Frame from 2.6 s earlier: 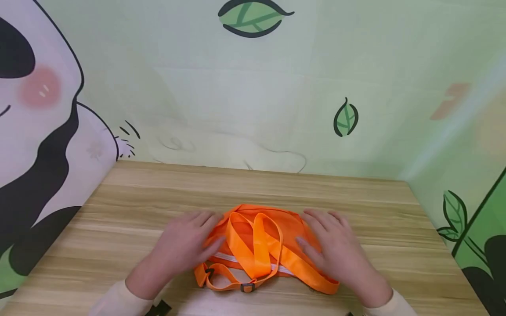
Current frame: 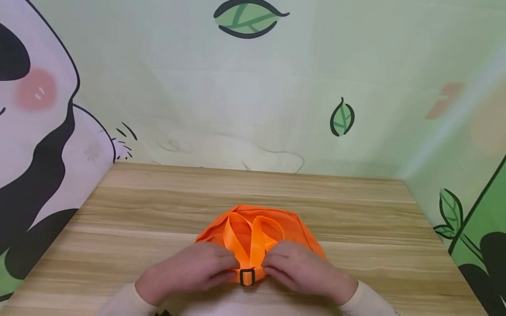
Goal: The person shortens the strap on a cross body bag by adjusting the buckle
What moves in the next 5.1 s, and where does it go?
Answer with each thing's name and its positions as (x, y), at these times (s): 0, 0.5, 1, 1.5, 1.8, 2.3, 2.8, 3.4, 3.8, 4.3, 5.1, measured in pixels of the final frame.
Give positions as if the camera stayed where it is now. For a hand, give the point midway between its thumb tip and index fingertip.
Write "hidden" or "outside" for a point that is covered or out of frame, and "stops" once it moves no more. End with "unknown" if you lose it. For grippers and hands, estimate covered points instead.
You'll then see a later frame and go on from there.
left hand: (236, 265) (243, 247) (251, 240) (248, 233) stops
right hand: (260, 262) (264, 244) (264, 231) (258, 234) (257, 234) (252, 235) (254, 235) (254, 238) (253, 236) (250, 236) (254, 234)

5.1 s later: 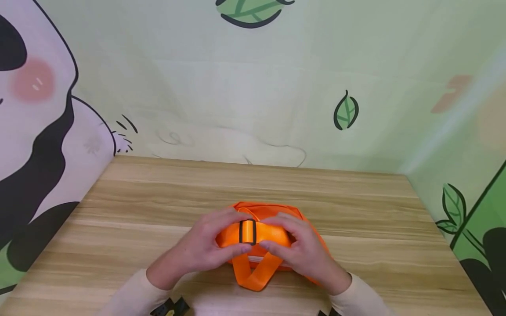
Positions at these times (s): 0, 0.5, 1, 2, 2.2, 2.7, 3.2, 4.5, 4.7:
left hand: (251, 229) (249, 225) (249, 227) (244, 220) (244, 223) (247, 224) (247, 226) (249, 229) (247, 225)

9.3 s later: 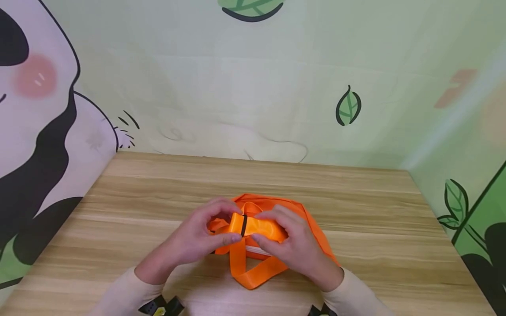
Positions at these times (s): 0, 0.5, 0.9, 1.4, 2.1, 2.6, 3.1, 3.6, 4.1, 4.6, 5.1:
left hand: (241, 221) (244, 222) (240, 219) (243, 223) (240, 220) (245, 222) (250, 229) (239, 232) (215, 227) (206, 223) (253, 226)
right hand: (251, 223) (246, 224) (251, 225) (246, 226) (256, 226) (250, 227) (249, 229) (254, 226) (262, 226) (262, 224) (256, 225)

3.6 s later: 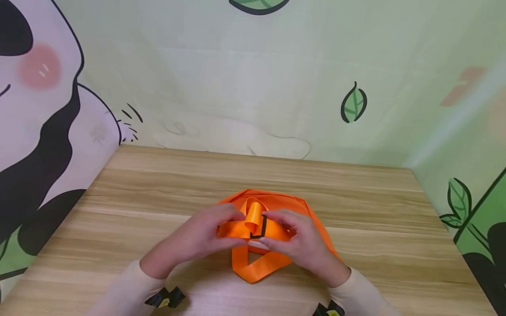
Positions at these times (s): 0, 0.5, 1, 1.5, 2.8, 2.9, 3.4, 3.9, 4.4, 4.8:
left hand: (243, 228) (219, 222) (210, 218) (257, 222) (255, 218) (254, 218) (247, 212) (250, 216) stops

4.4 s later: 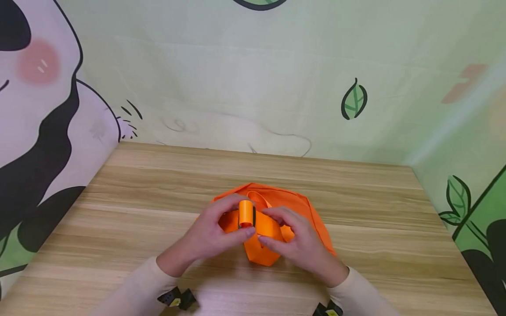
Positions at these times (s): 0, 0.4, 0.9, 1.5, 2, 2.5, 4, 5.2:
left hand: (253, 214) (252, 215) (253, 218) (251, 227) (237, 224) (211, 223) (252, 217) (249, 212)

